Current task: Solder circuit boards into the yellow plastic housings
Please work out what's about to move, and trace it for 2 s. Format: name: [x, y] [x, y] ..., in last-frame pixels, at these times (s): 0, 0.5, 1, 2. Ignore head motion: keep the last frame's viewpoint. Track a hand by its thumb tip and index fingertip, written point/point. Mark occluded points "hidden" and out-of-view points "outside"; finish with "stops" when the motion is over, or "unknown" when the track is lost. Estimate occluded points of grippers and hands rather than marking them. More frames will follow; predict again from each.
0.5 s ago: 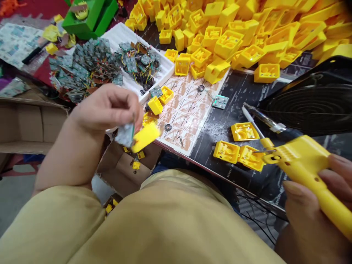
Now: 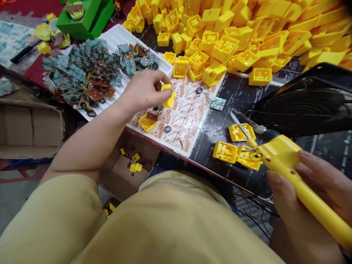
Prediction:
yellow soldering gun: hidden [311, 164] [249, 140] [219, 134]
yellow plastic housing with wired circuit board: [167, 95] [183, 142] [184, 143] [200, 142]
left hand: [168, 94]/[168, 91] [179, 133]/[181, 132] [182, 113]/[183, 112] [184, 133]/[182, 134]

